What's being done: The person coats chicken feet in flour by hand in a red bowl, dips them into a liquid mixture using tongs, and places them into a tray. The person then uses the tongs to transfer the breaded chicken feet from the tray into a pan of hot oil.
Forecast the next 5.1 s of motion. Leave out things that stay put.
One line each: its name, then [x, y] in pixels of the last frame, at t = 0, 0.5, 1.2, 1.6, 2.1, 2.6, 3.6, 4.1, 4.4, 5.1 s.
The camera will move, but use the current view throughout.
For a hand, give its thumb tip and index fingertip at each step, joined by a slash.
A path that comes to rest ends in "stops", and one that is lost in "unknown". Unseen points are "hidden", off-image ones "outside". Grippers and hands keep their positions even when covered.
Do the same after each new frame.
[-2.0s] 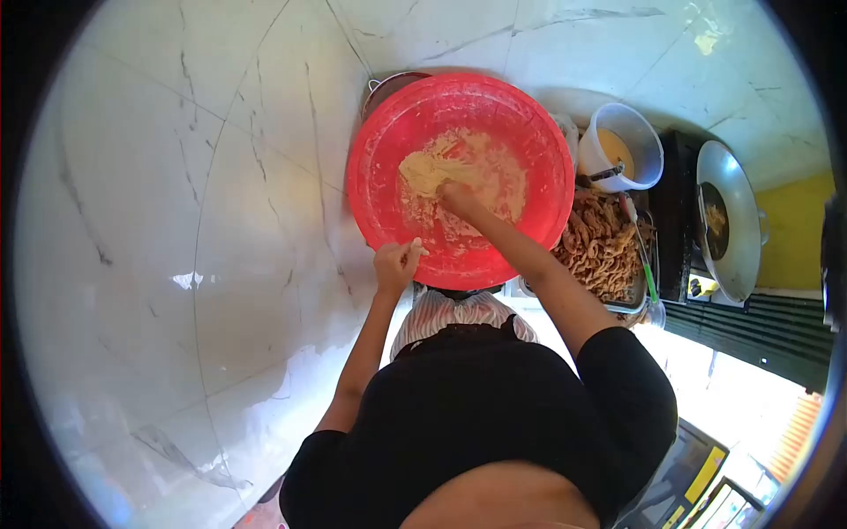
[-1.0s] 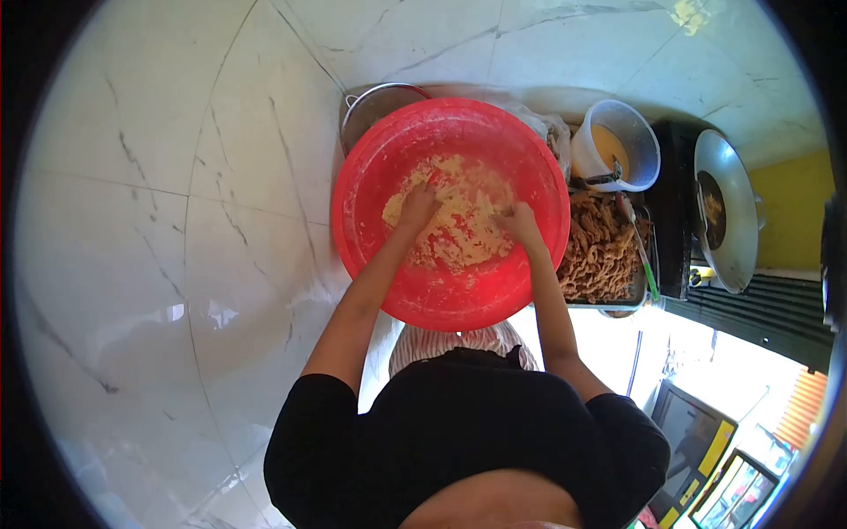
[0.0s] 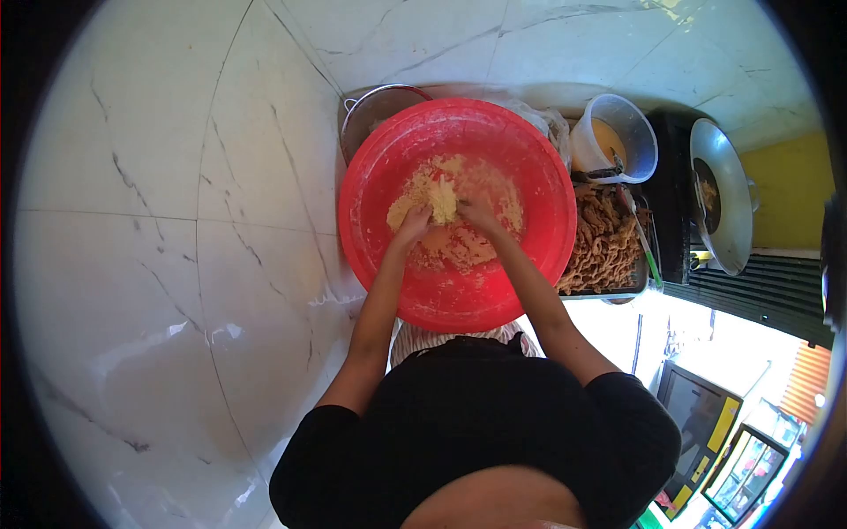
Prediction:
bunch of flour-coated chicken feet: [442, 200] [442, 202] [401, 212] [398, 221] [437, 216] [434, 216] [388, 232] [385, 233] [384, 233] [378, 234]
left hand: [431, 204]/[432, 210] [438, 210]/[426, 201] [411, 224]/[404, 220] [405, 237]/[391, 232] [446, 226]/[435, 211] [441, 234]/[432, 230] [380, 248]/[373, 241] [378, 248]/[371, 242] [374, 250]/[367, 243] [369, 250]/[365, 243]
right hand: [456, 200]/[455, 198] [450, 203]/[453, 196] [421, 225]/[418, 222] [471, 198]/[472, 191] [448, 221]/[444, 211] [453, 209]/[455, 201] [447, 287]/[449, 277] [431, 220]/[439, 213] [413, 241]/[414, 236] [415, 186]/[418, 185]

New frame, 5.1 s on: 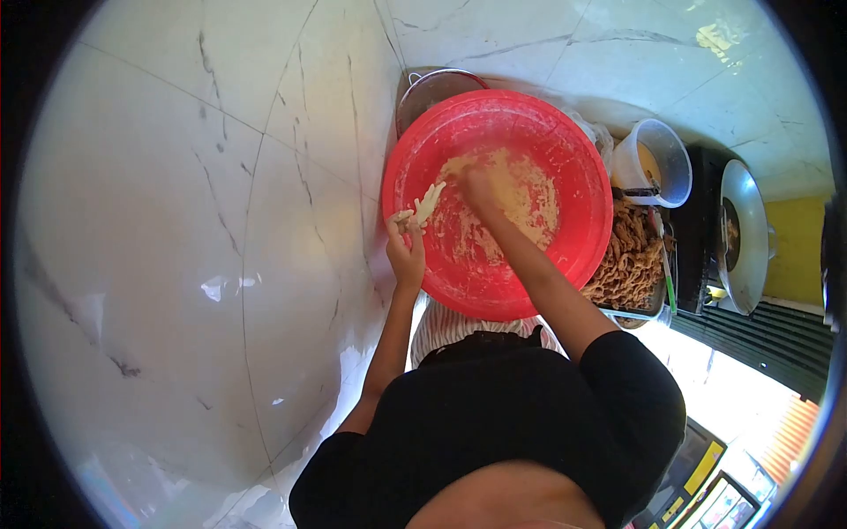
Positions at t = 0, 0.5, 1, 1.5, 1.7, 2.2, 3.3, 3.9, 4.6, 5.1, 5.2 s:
bunch of flour-coated chicken feet: [425, 206] [429, 206] [462, 205] [483, 148] [486, 148] [501, 174] [493, 187] [478, 196] [500, 223] [507, 226] [509, 228]
left hand: [413, 220]/[409, 213] [416, 219]/[412, 211] [450, 220]/[446, 205] [479, 159]/[477, 149] [481, 156]/[483, 145] [492, 179]/[490, 169] [484, 181]/[489, 181] [487, 206]/[478, 192] [498, 239]/[499, 232] [503, 236]/[508, 247] [505, 235]/[511, 246]
right hand: [461, 171]/[463, 171] [456, 234]/[466, 234] [502, 182]/[502, 178] [534, 183]/[539, 175] [535, 188]/[540, 176] [515, 185]/[515, 177] [512, 195]/[509, 179] [511, 204]/[511, 197] [509, 226]/[498, 222] [513, 222]/[503, 219] [513, 217]/[502, 218]

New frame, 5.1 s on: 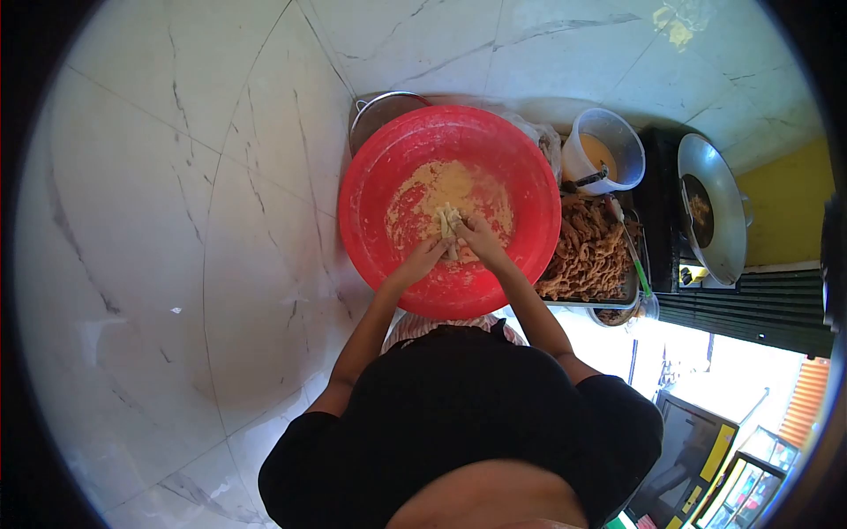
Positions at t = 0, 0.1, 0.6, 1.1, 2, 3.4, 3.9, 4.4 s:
bunch of flour-coated chicken feet: [450, 226] [452, 227] [453, 220] [453, 228] [447, 223] [416, 215] [431, 214] [432, 239]
left hand: [447, 236]/[455, 246] [449, 235]/[457, 245] [449, 226]/[459, 232] [451, 239]/[460, 244] [445, 223]/[452, 232] [419, 216]/[431, 221] [420, 206]/[426, 195] [416, 220]/[428, 216]
right hand: [455, 222]/[446, 220] [454, 216]/[444, 219] [457, 203]/[447, 205] [455, 207]/[445, 213] [457, 207]/[449, 209] [457, 225]/[454, 211] [445, 237]/[438, 230] [438, 247]/[432, 252]

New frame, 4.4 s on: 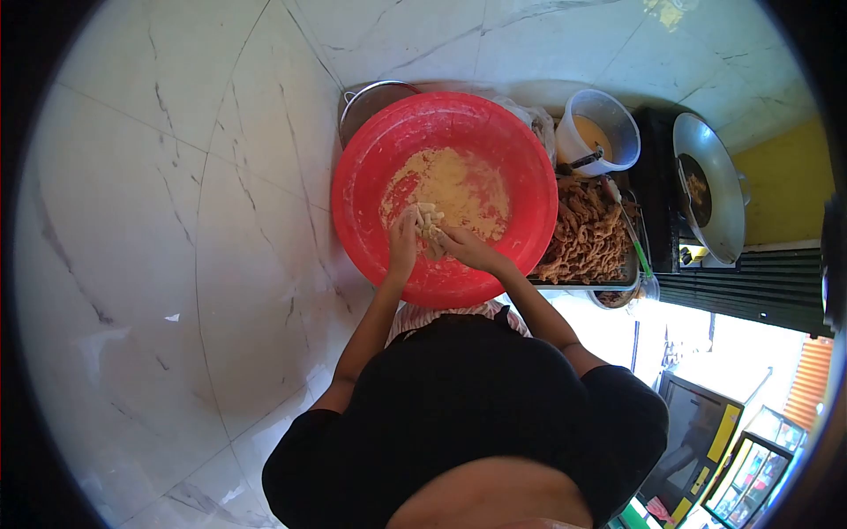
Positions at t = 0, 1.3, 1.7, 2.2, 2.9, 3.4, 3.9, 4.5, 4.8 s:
bunch of flour-coated chicken feet: [427, 227] hidden hidden hidden [413, 198] [431, 205] [430, 207] [417, 208] [414, 209]
left hand: [411, 209]/[423, 204] [379, 235]/[382, 229] [379, 233]/[384, 229] [374, 234]/[375, 228] [417, 212]/[422, 205] [438, 220]/[436, 212] [433, 215]/[440, 208] [420, 213]/[427, 207] [416, 215]/[424, 210]
right hand: [434, 235]/[429, 241] [440, 200]/[447, 194] [463, 161]/[466, 162] [398, 242]/[403, 240] [433, 201]/[424, 187] [437, 200]/[427, 204] [447, 203]/[438, 196] [452, 202]/[447, 198] [448, 206]/[443, 204]

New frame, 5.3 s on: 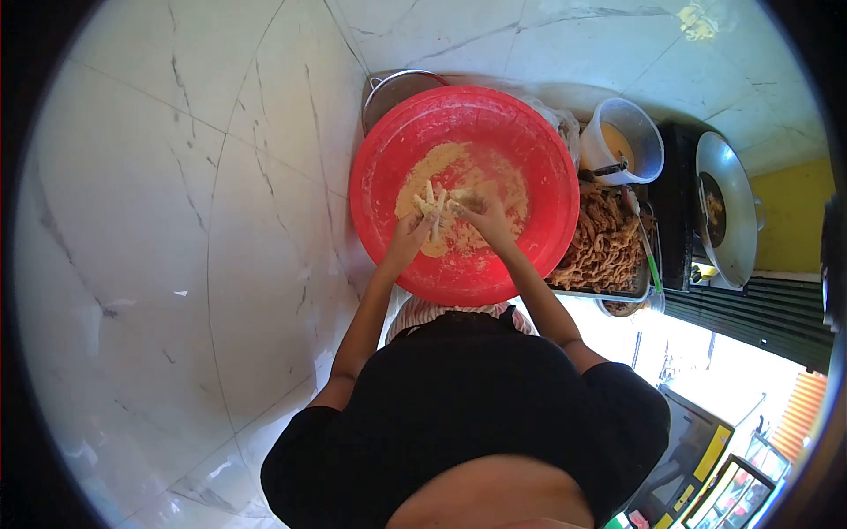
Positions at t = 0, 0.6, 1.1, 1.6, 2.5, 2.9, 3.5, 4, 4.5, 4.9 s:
bunch of flour-coated chicken feet: [433, 206] [445, 207] [446, 215] [452, 219] [433, 212] [442, 210] [459, 205] [490, 195] stops
left hand: [432, 211]/[440, 211] [450, 223]/[450, 213] [443, 227]/[447, 232] [455, 226]/[461, 236] [410, 193]/[426, 194] [447, 214]/[453, 203] [477, 202]/[483, 195] [503, 192]/[488, 178] [569, 254]/[555, 219] [539, 212]/[532, 200]
right hand: [460, 202]/[453, 197] [452, 207]/[440, 197] [446, 209]/[434, 205] [455, 210]/[442, 200] [447, 238]/[437, 226] [459, 235]/[448, 222] [489, 234]/[482, 222] [610, 176]/[622, 161] [608, 171]/[626, 152] [638, 169]/[652, 147]

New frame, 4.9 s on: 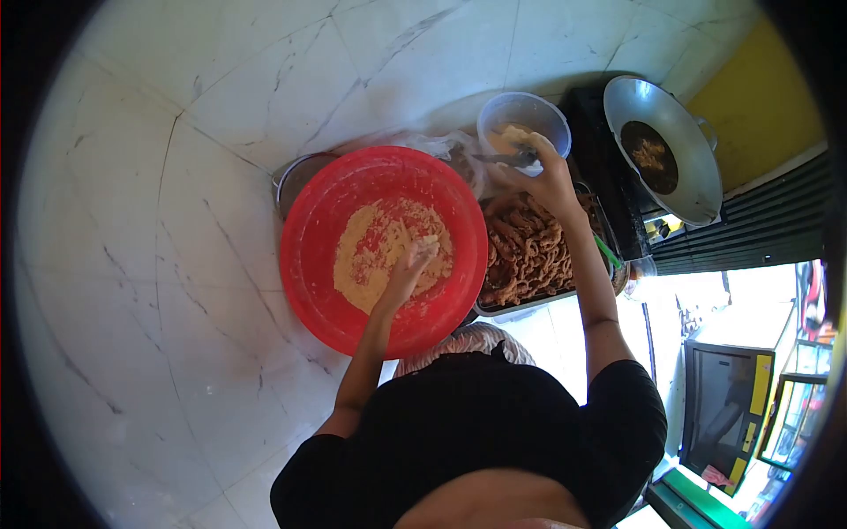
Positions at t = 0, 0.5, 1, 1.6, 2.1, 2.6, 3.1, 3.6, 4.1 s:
metal tongs with black grips: [503, 159] [374, 255] [366, 279] [420, 249] [428, 251] [396, 258] [402, 260] [534, 122] [514, 152]
single flour-coated chicken foot: hidden hidden hidden hidden [392, 248] [346, 256] [351, 258] [509, 95] [504, 141]
left hand: [434, 251]/[433, 238] [360, 250]/[374, 250] [362, 287]/[361, 265] [324, 306]/[321, 301] [327, 306]/[324, 304] [327, 308]/[326, 304] [326, 304]/[329, 302] [411, 211]/[414, 207] [496, 213]/[499, 201]
right hand: [507, 167]/[515, 136] [398, 312]/[371, 304] [369, 296]/[367, 289] [410, 275]/[429, 260] [422, 275]/[432, 262] [398, 276]/[401, 252] [416, 271]/[414, 248] [542, 137]/[551, 123] [520, 156]/[526, 147]

